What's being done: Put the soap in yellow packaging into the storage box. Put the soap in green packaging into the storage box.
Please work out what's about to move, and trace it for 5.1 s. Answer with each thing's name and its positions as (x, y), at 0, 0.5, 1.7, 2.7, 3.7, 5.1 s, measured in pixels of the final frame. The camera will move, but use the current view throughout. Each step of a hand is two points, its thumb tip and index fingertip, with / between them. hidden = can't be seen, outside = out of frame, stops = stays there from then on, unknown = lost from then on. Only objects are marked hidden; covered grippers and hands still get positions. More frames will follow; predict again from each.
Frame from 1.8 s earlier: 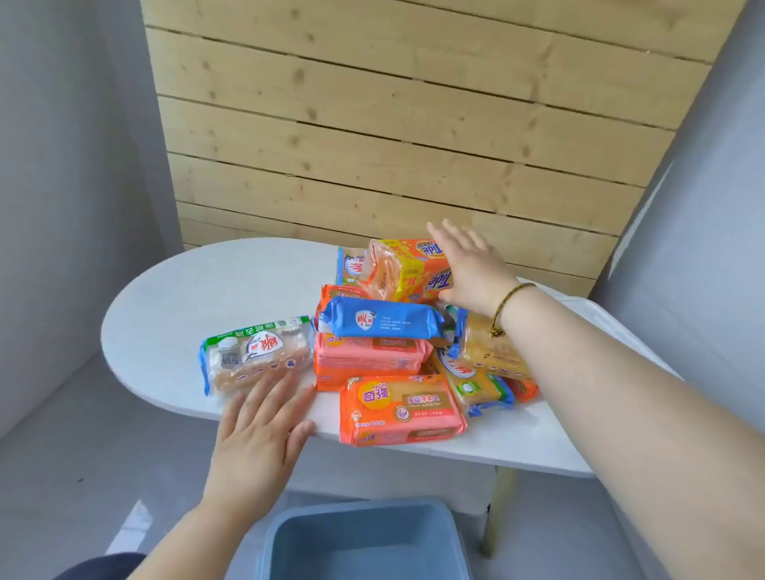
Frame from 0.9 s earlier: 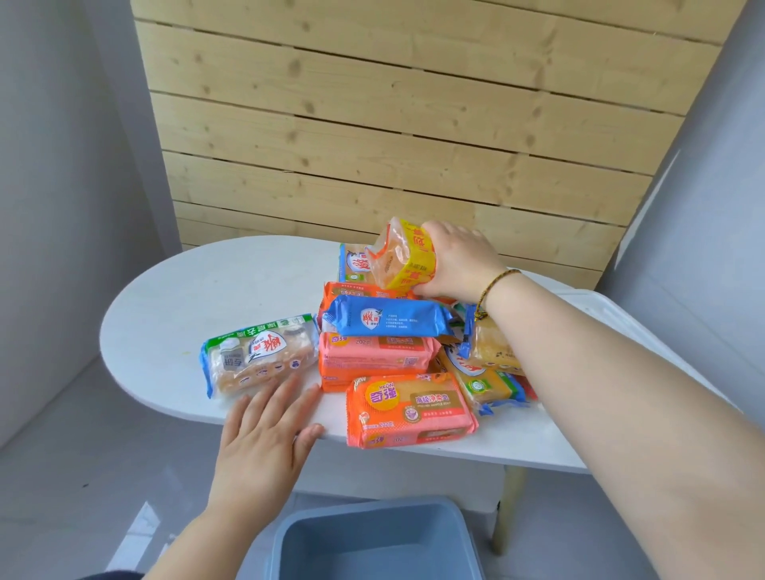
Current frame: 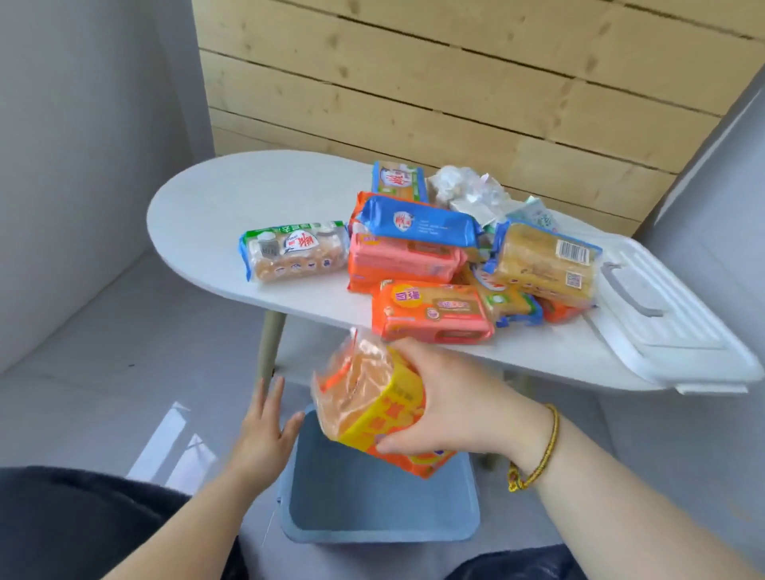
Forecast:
yellow and orange Tide soap pack: (382, 407) (370, 464) (339, 472) (321, 467) stops
green-labelled soap pack: (399, 183) (399, 183) (399, 183) (399, 183) (371, 178) (299, 390)
left hand: (300, 412)/(282, 376) (307, 460)/(301, 442) (318, 441)/(308, 418) (270, 287)/(296, 277) (273, 232)/(262, 205) (255, 384)/(263, 374)
right hand: (369, 447)/(367, 360) (349, 467)/(357, 459) (343, 483)/(353, 448) (380, 380)/(366, 368) (360, 192)/(386, 183) (289, 401)/(318, 286)

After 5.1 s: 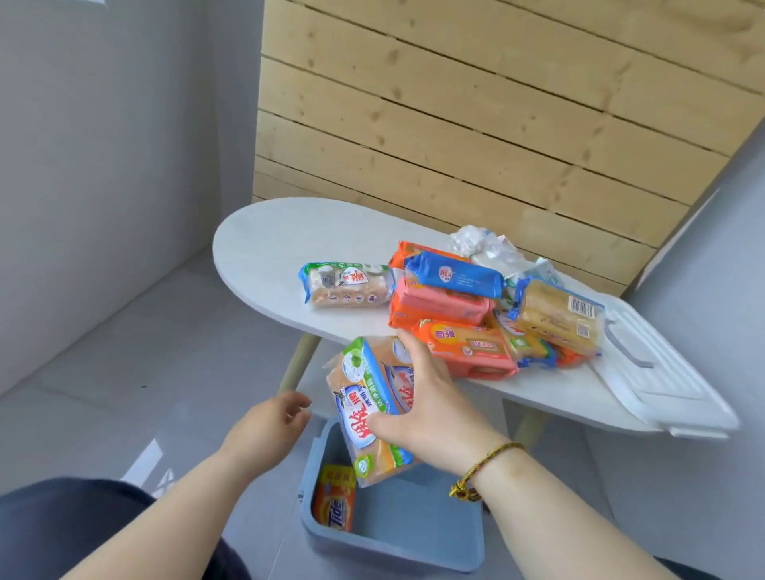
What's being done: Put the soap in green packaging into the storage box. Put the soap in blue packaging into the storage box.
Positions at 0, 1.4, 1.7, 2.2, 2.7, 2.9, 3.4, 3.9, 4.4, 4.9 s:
green-labelled soap pack: (377, 407) (369, 513) stops
blue-wrapped soap pack: (454, 275) (454, 275) (454, 275) (454, 275) (454, 275) (454, 275) (454, 275) (443, 271) (509, 353) (442, 512)
left hand: (306, 405)/(308, 397) (305, 488)/(305, 439) (306, 488)/(306, 437) (313, 485)/(307, 437) (326, 482)/(308, 441) (349, 434)/(340, 404) (381, 372)/(383, 324) (361, 416)/(376, 355) (387, 401)/(379, 362) (372, 510)/(357, 454)
right hand: (364, 416)/(387, 320) (371, 527)/(375, 505) (359, 521)/(368, 509) (356, 520)/(365, 506) (378, 484)/(400, 474) (405, 462)/(397, 473) (487, 301)/(487, 272) (463, 281)/(453, 253) (515, 382)/(521, 349) (444, 508)/(443, 513)

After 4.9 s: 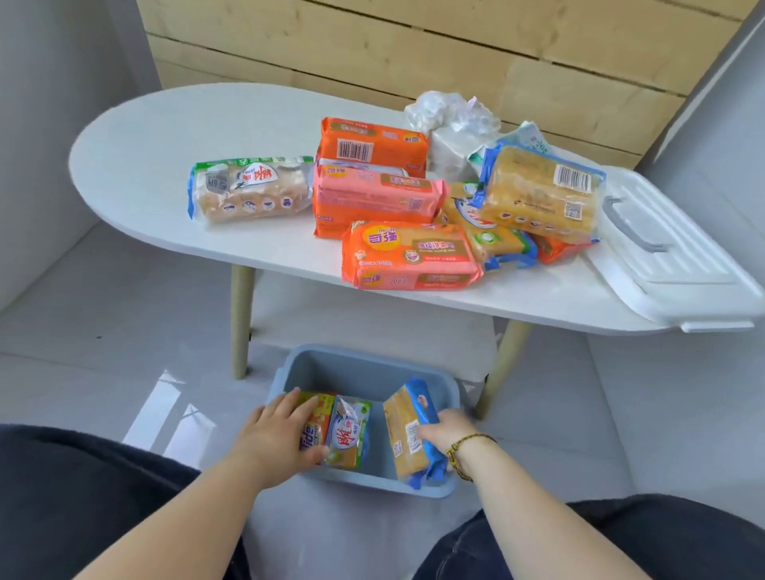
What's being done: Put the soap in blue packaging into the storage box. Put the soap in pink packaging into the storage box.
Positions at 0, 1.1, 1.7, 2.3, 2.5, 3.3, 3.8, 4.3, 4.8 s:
blue-wrapped soap pack: (414, 433) (384, 446) (385, 444) (385, 444) (385, 444) (385, 444) (385, 444) hidden hidden
pink and orange soap pack: (377, 201) (377, 201) (377, 201) (364, 203) (365, 203) (409, 423) (403, 426) (384, 431) (382, 422)
left hand: (333, 441)/(316, 384) (339, 448)/(314, 387) (342, 386)/(340, 351) (297, 307)/(301, 241) (284, 308)/(295, 235) (312, 391)/(292, 334) (326, 433)/(291, 372) (335, 446)/(297, 373) (334, 444)/(297, 374)
right hand: (415, 429)/(416, 433) (396, 447)/(398, 454) (381, 369)/(372, 348) (380, 216)/(364, 160) (389, 209)/(364, 171) (421, 429)/(405, 389) (408, 435)/(408, 433) (387, 439)/(389, 439) (366, 430)/(384, 389)

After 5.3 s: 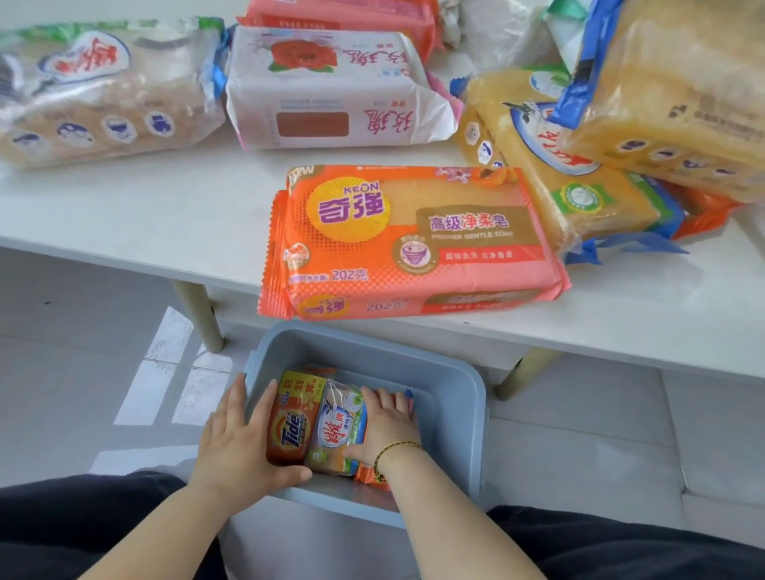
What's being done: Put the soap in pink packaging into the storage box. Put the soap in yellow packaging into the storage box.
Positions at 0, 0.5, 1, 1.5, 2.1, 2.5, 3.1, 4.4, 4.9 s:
yellow soap pack with blue edges: (675, 96) (675, 96) (675, 96) (675, 96) (699, 91) (638, 105) (666, 141) (425, 428) (420, 435)
left hand: (317, 457)/(268, 365) (319, 459)/(270, 364) (309, 498)/(278, 386) (303, 473)/(270, 365) (347, 413)/(302, 262) (361, 230)/(409, 112) (354, 290)/(346, 172) (318, 473)/(292, 384) (320, 473)/(293, 383)
right hand: (345, 446)/(360, 385) (370, 422)/(376, 374) (473, 445)/(490, 393) (450, 422)/(473, 374) outside (651, 127)/outside (643, 135)/(711, 33) (423, 422)/(434, 362) (417, 435)/(429, 380)

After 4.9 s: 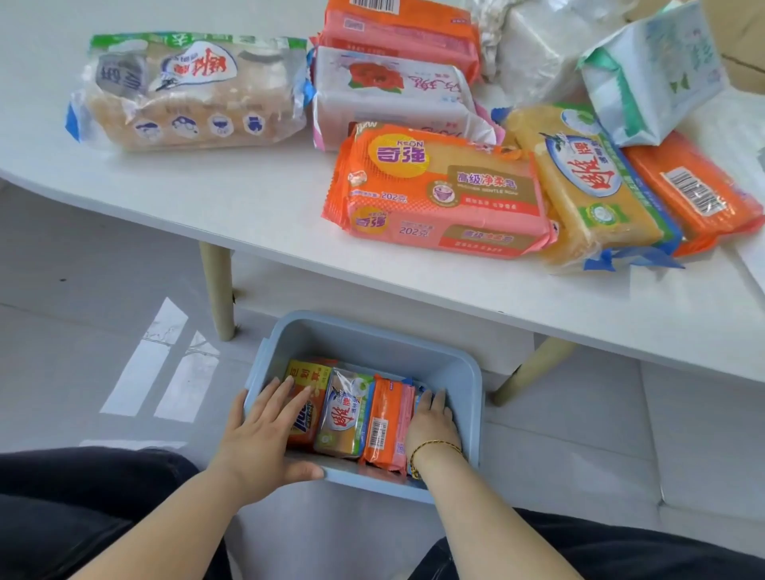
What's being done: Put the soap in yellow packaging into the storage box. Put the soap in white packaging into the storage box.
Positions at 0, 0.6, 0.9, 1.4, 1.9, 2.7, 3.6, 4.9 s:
yellow soap pack with blue edges: (422, 431) (430, 416) stops
white soap pack with green trim: (654, 74) (654, 74) (654, 74) (654, 74) (654, 74) (643, 66) (680, 26) (342, 350)
left hand: (330, 458)/(308, 372) (332, 457)/(308, 372) (332, 458)/(308, 372) (332, 458)/(307, 374) (345, 363)/(362, 340) (484, 275)/(430, 202) (454, 279)/(448, 161) (252, 408)/(259, 347)
right hand: (419, 431)/(432, 381) (412, 423)/(414, 406) (381, 414)/(375, 377) (381, 407)/(378, 362) (541, 279)/(549, 285) (628, 15)/(698, 47) outside (356, 363)/(349, 330)

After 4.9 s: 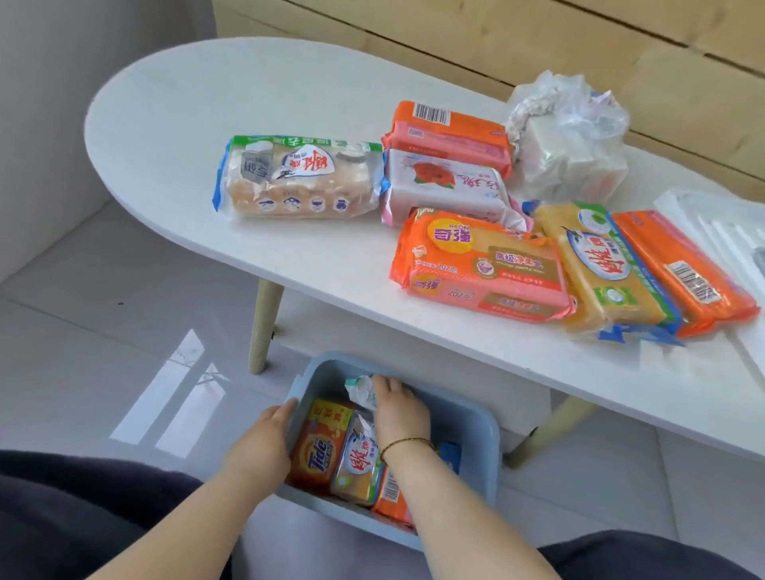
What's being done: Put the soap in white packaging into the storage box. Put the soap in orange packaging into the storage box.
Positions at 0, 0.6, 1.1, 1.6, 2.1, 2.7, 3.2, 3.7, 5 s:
white soap pack with green trim: (368, 393) (367, 401) (361, 405) (357, 406) (336, 397) (360, 408) stops
orange Keon soap pack: (483, 265) (483, 265) (483, 265) (483, 265) (483, 265) (483, 265) (478, 273) (469, 280) (422, 418)
left hand: (283, 441)/(295, 383) (272, 448)/(289, 383) (272, 452)/(289, 384) (274, 451)/(292, 383) (287, 447)/(296, 382) (306, 347)/(332, 275) (303, 342)/(325, 252) (310, 353)/(327, 266) (325, 445)/(312, 389)
right hand: (381, 407)/(376, 375) (360, 420)/(351, 372) (363, 439)/(342, 382) (359, 441)/(347, 390) (348, 414)/(332, 382) (475, 280)/(496, 209) (456, 307)/(478, 232) (447, 312)/(472, 221) (436, 427)/(431, 402)

